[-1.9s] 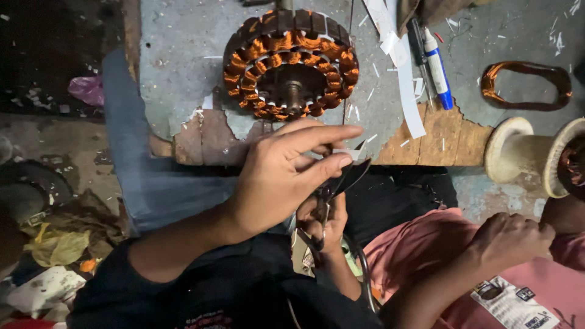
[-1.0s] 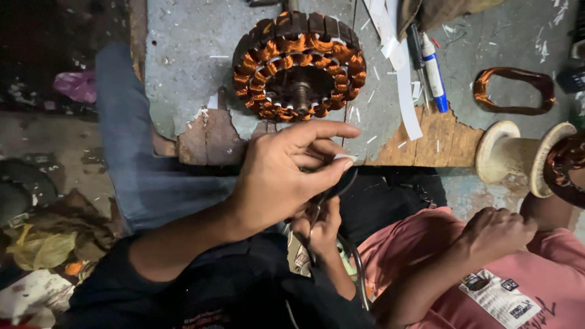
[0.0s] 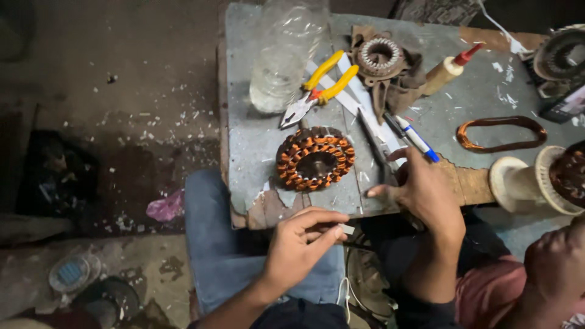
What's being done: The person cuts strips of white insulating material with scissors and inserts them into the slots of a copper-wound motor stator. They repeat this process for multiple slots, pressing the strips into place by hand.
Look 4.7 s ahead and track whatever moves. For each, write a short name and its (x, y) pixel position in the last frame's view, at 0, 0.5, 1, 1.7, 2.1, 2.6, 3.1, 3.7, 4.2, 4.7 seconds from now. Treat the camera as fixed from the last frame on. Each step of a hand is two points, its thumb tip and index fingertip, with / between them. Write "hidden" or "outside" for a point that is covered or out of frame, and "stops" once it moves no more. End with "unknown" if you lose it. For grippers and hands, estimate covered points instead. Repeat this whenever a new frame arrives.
copper-wound stator with shaft: (315, 159) (315, 159) (304, 156) (341, 186) (341, 197) (341, 200) (341, 195) stops
metal scissors: (388, 169) (374, 162) stops
small white insulation piece: (346, 228) (346, 236) (373, 225) (374, 227) (369, 229) (362, 220) (360, 215) (359, 210) (361, 205) (358, 211)
left hand: (336, 231)/(343, 219) (334, 239)/(330, 222) (283, 154)/(276, 123) (332, 209)/(334, 174) (344, 220)/(346, 185) (348, 231)/(346, 183) (348, 215)/(350, 188) (351, 210)/(355, 182) (350, 215)/(350, 185) (349, 216)/(350, 186)
right hand: (371, 194)/(397, 161) (362, 238)/(365, 229) (375, 231)/(382, 224) (381, 232)/(394, 224) (359, 235)/(373, 232) (360, 222)/(368, 221) (358, 227)/(361, 217) (362, 228)/(360, 211) (364, 215)/(359, 202) (363, 222)/(357, 207)

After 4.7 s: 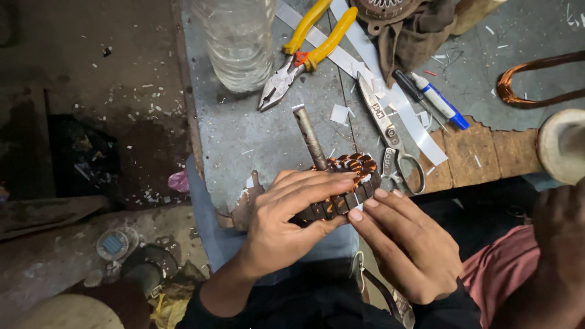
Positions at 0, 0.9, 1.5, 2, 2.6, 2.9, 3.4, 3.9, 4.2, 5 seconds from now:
copper-wound stator with shaft: (336, 189) (334, 202) (333, 200) (335, 199) (335, 166) (329, 167) (316, 169) (293, 131) (298, 134) (294, 140)
long white insulation strip: (397, 97) (397, 97) (397, 97) (397, 97) (397, 97) (397, 97) (397, 97) (397, 97) (408, 91) (438, 203)
small white insulation piece: (358, 208) (346, 230) hidden hidden hidden hidden hidden hidden hidden hidden
left hand: (345, 215)/(345, 181) (346, 245)/(324, 205) (338, 242)/(322, 230) (335, 236)/(318, 227) (336, 197)/(304, 138) (329, 203)/(317, 162) (319, 190)/(312, 164) (291, 126)/(290, 97) (285, 135)/(261, 95) (314, 215)/(312, 198)
right hand: (365, 219)/(354, 206) (342, 238)/(357, 192) (341, 246)/(364, 219) (344, 241)/(363, 218) (364, 186)/(377, 160) (357, 176)/(359, 180) (342, 176)/(339, 180) (468, 149)/(480, 136) (461, 147)/(482, 139) (408, 229)/(404, 212)

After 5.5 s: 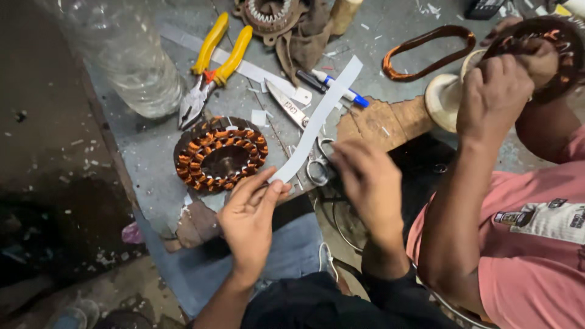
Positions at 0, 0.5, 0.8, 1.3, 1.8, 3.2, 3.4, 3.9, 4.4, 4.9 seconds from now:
metal scissors: (304, 123) (325, 143) (358, 206) (308, 207) (303, 202) (311, 204) (310, 200) (341, 128) (326, 115) (326, 115)
long white insulation strip: (317, 121) (320, 118) (331, 131) (342, 151) (334, 147) (354, 109) stops
small white insulation piece: hidden hidden hidden hidden hidden (260, 208) (262, 207) (282, 209) (301, 205) (329, 176)
left hand: (276, 186)/(271, 169) (277, 184)/(274, 169) (291, 182)/(286, 163) (285, 191)/(273, 165) (271, 198)/(260, 173) (263, 212)/(249, 180) (265, 212)/(253, 181) (279, 212)/(281, 197) (290, 211)/(290, 191) (220, 146)/(194, 106)
right hand: (337, 156)/(340, 141) (343, 181)/(342, 140) (338, 235)/(346, 202) (318, 262)/(301, 201) (294, 249)/(294, 200) (292, 250)/(297, 213) (295, 252)/(298, 209) (326, 161)/(348, 113) (316, 212)/(315, 189) (332, 179)/(338, 168)

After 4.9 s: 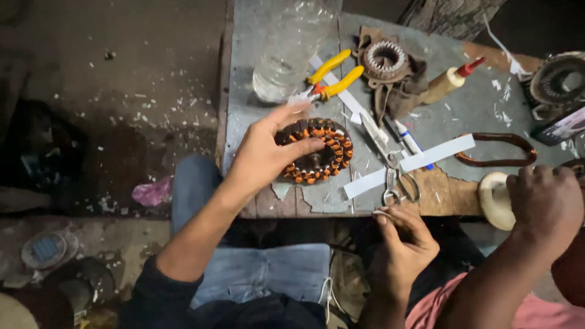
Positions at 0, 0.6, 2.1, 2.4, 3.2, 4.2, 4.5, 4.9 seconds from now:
copper-wound stator with shaft: (313, 151) (333, 195) (329, 204) (333, 204) (334, 203) stops
small white insulation piece: (379, 213) (370, 217) (358, 207) (373, 206) (362, 207) (367, 225) (359, 217) (360, 213)
left hand: (322, 144)/(312, 105) (350, 214)/(351, 174) (348, 226)/(348, 189) (349, 226)/(348, 190) (352, 225)/(350, 193) (349, 216)/(345, 178) (351, 216)/(346, 180) (351, 208)/(352, 178)
right hand: (381, 217)/(392, 210) (366, 216)/(376, 221) (366, 214)/(365, 207) (375, 206)/(385, 205) (366, 210)/(377, 210) (367, 237)/(374, 232) (351, 223)/(361, 223) (354, 220)/(365, 217)

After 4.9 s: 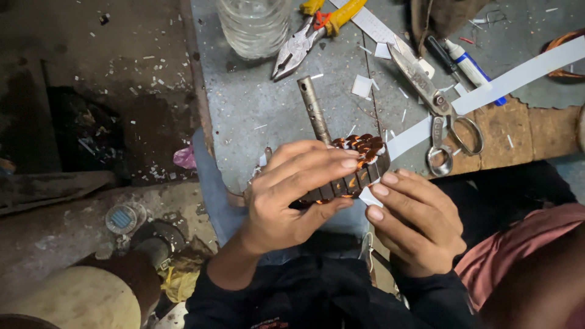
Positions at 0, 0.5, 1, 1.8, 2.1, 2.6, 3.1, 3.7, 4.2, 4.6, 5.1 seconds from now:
copper-wound stator with shaft: (344, 170) (343, 170) (340, 173) (341, 172) (340, 188) (338, 188) (337, 188) (329, 186) (327, 183) (329, 180) (343, 171)
small white insulation piece: (371, 196) (367, 195) (367, 196) (367, 194) (365, 208) (363, 205) (359, 208) (354, 219) hidden hidden hidden
left hand: (352, 199)/(347, 163) (348, 196)/(349, 164) (345, 198)/(347, 165) (347, 195)/(347, 161) (350, 208)/(351, 176) (348, 207)/(348, 176) (345, 212)/(345, 182) (350, 226)/(326, 216) (345, 227)/(322, 217) (343, 221)/(315, 211) (331, 210)/(310, 205)
right hand: (364, 204)/(375, 205) (369, 209)/(359, 204) (368, 208)/(366, 200) (367, 211)/(357, 196) (371, 229)/(364, 211) (377, 228)/(365, 206) (372, 224)/(359, 212) (352, 222)/(371, 184) (349, 226)/(370, 193) (344, 212)/(364, 182) (352, 212)/(376, 184)

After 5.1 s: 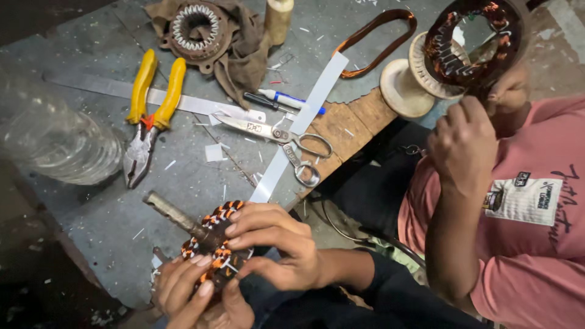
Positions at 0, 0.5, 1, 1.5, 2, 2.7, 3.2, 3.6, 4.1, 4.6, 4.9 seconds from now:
copper-wound stator with shaft: (218, 243) (220, 244) (224, 253) (219, 245) (207, 245) (188, 261) (170, 231) (168, 230) (173, 240) stops
metal scissors: (280, 135) (280, 135) (280, 135) (280, 135) (280, 135) (280, 135) (280, 135) (270, 147) (271, 154) (318, 167) (344, 232)
long white insulation strip: (299, 126) (299, 126) (299, 126) (299, 126) (299, 126) (299, 126) (299, 126) (299, 126) (299, 126) (300, 171) (286, 154)
left hand: (232, 278)/(208, 287) (232, 279)/(206, 284) (215, 306)/(212, 288) (232, 277)/(196, 284) (226, 254)/(180, 233) (209, 264)/(179, 252) (150, 221)/(137, 200) (141, 226)/(123, 198) (273, 256)/(263, 237) (269, 261)/(267, 239) (263, 246)/(261, 232)
right hand: (240, 272)/(241, 240) (239, 270)/(238, 242) (250, 284)/(247, 250) (242, 273)/(236, 240) (237, 222)/(244, 209) (236, 243)/(225, 245) (269, 196)/(245, 180) (306, 199)/(283, 170) (305, 185)/(286, 154) (319, 197)/(330, 164) (319, 264)/(333, 222)

